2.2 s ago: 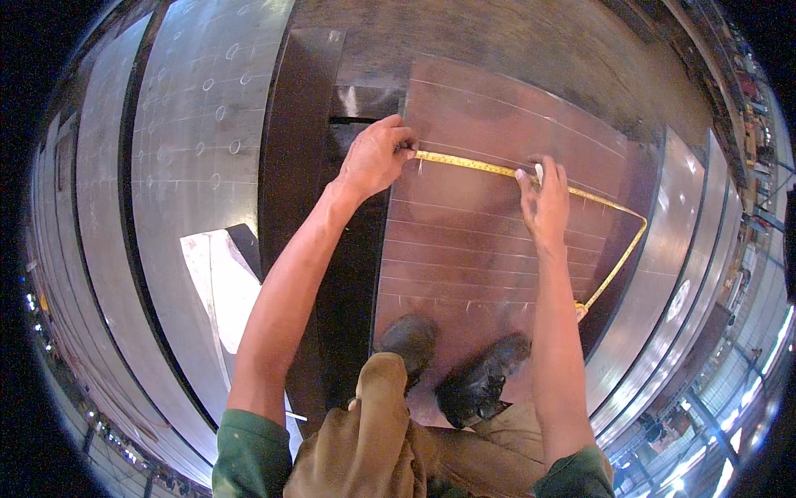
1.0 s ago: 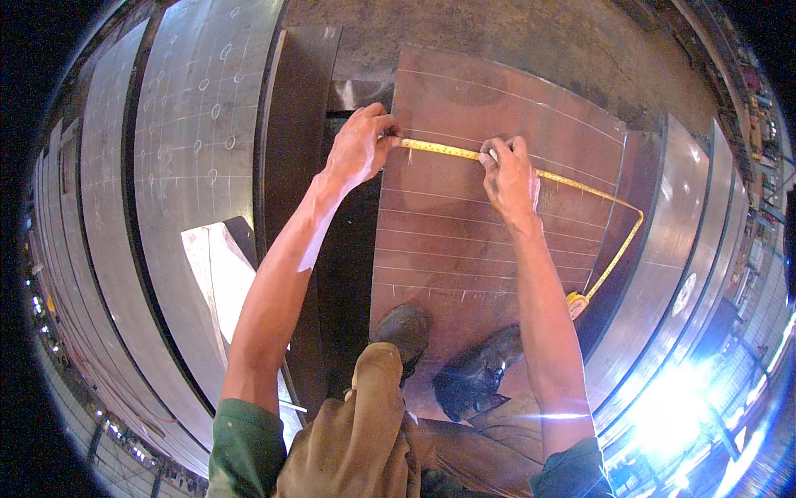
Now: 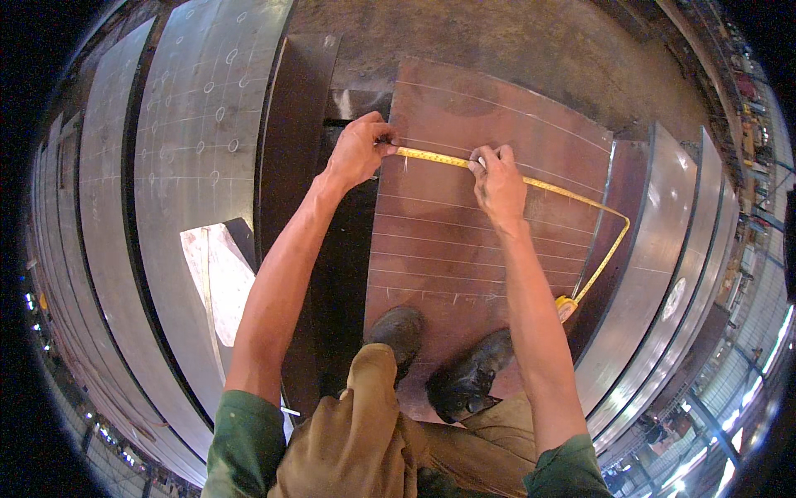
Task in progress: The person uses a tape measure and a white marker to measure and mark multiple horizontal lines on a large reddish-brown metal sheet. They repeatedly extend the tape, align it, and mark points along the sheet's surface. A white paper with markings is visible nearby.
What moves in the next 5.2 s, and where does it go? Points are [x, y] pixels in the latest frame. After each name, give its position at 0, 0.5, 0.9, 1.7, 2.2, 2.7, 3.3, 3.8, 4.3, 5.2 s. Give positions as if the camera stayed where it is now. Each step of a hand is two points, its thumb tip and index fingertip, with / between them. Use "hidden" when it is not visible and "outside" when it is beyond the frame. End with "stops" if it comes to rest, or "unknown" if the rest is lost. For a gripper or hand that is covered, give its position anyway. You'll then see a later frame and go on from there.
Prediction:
white marker: [481, 162] [487, 158] [453, 170] [450, 166] [449, 263] [503, 203] [518, 173] [506, 164] [503, 164] [513, 165]
right hand: [474, 163]/[478, 159] [479, 166]/[485, 153] [453, 172]/[458, 172] [447, 168]/[451, 170] [454, 257]/[456, 249] [500, 202]/[503, 200] [509, 171]/[512, 164] [501, 166]/[503, 163] [497, 166]/[499, 162] [504, 168]/[511, 159]

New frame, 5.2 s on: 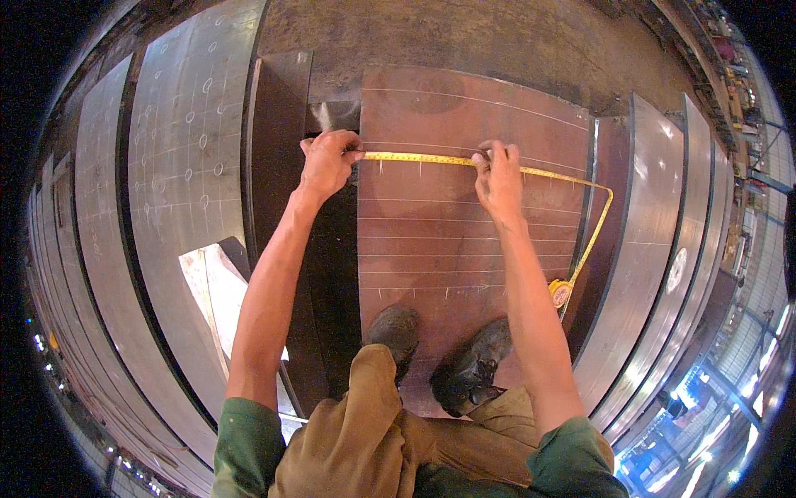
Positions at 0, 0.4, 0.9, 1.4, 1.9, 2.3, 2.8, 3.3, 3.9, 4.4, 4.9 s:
yellow tape measure: [531, 171] [530, 171] [527, 170] [529, 170] [529, 172] [534, 157] [520, 177] [508, 154] [526, 239] [519, 244] [516, 241]
white marker: [488, 154] [473, 172] [462, 168] [484, 222] [500, 269] [604, 324] hidden hidden hidden hidden hidden
left hand: [362, 156]/[358, 143] [357, 151]/[357, 145] [357, 150]/[356, 146] [357, 151]/[356, 147] [359, 150]/[357, 145] [351, 154]/[348, 151] [314, 211]/[313, 204] [320, 191]/[321, 189] [392, 269]/[394, 260] [406, 278]/[409, 265] [407, 275]/[408, 261]
right hand: [478, 159]/[485, 149] [472, 173]/[480, 163] [463, 168]/[467, 166] [459, 169]/[460, 170] [505, 267]/[508, 257] [595, 328]/[603, 312] [538, 283]/[559, 267] [552, 288]/[564, 266] [520, 276]/[535, 250] [510, 272]/[527, 246] [517, 272]/[533, 245]

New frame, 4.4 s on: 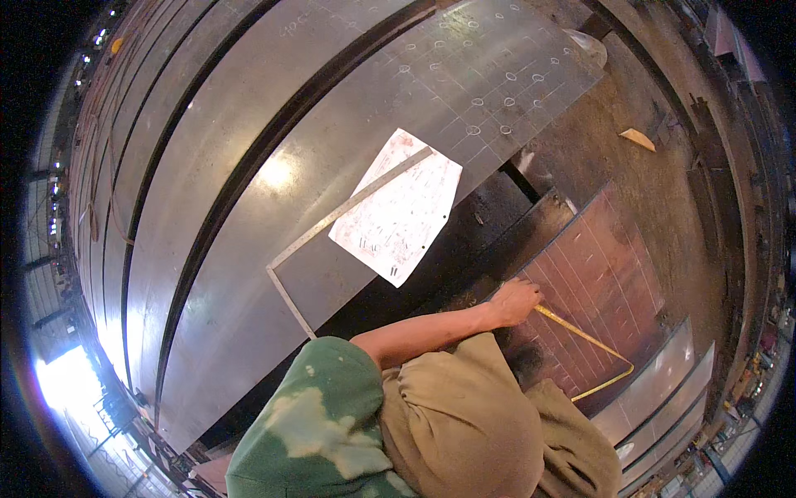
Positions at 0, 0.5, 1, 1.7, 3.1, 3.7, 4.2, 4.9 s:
yellow tape measure: [597, 341] [596, 338] [596, 337] [596, 341] [599, 343] [593, 335] [583, 324] [583, 327]
left hand: [524, 309]/[532, 303] [524, 308]/[532, 301] [526, 307]/[531, 303] [526, 309]/[532, 304] [526, 312]/[534, 306] [522, 308]/[533, 298] [457, 231]/[444, 198] [457, 229]/[457, 193]
right hand: [571, 357]/[587, 349] [574, 360]/[591, 351] [576, 358]/[592, 349] [577, 355]/[592, 346] [583, 350]/[598, 341] [586, 329]/[590, 324] stops

